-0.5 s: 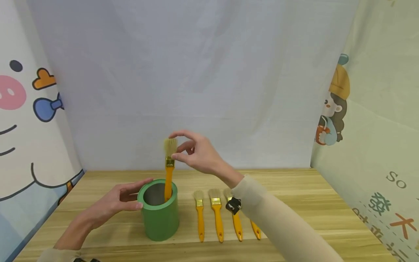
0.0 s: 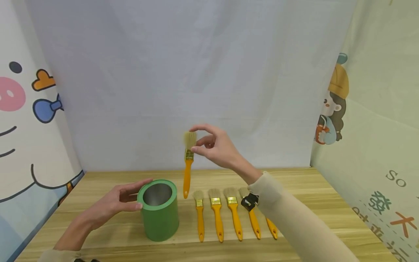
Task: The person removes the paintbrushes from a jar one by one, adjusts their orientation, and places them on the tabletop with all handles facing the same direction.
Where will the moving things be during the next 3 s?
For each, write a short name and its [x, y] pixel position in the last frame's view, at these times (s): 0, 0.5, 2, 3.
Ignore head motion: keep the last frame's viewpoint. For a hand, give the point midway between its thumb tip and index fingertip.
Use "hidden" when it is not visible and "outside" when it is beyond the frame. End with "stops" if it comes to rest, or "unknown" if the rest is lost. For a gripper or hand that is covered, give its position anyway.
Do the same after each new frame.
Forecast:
small paintbrush with orange handle: [189, 164] [212, 179] [279, 208] [280, 209]
right hand: [189, 140] [209, 155] [266, 181] [268, 187]

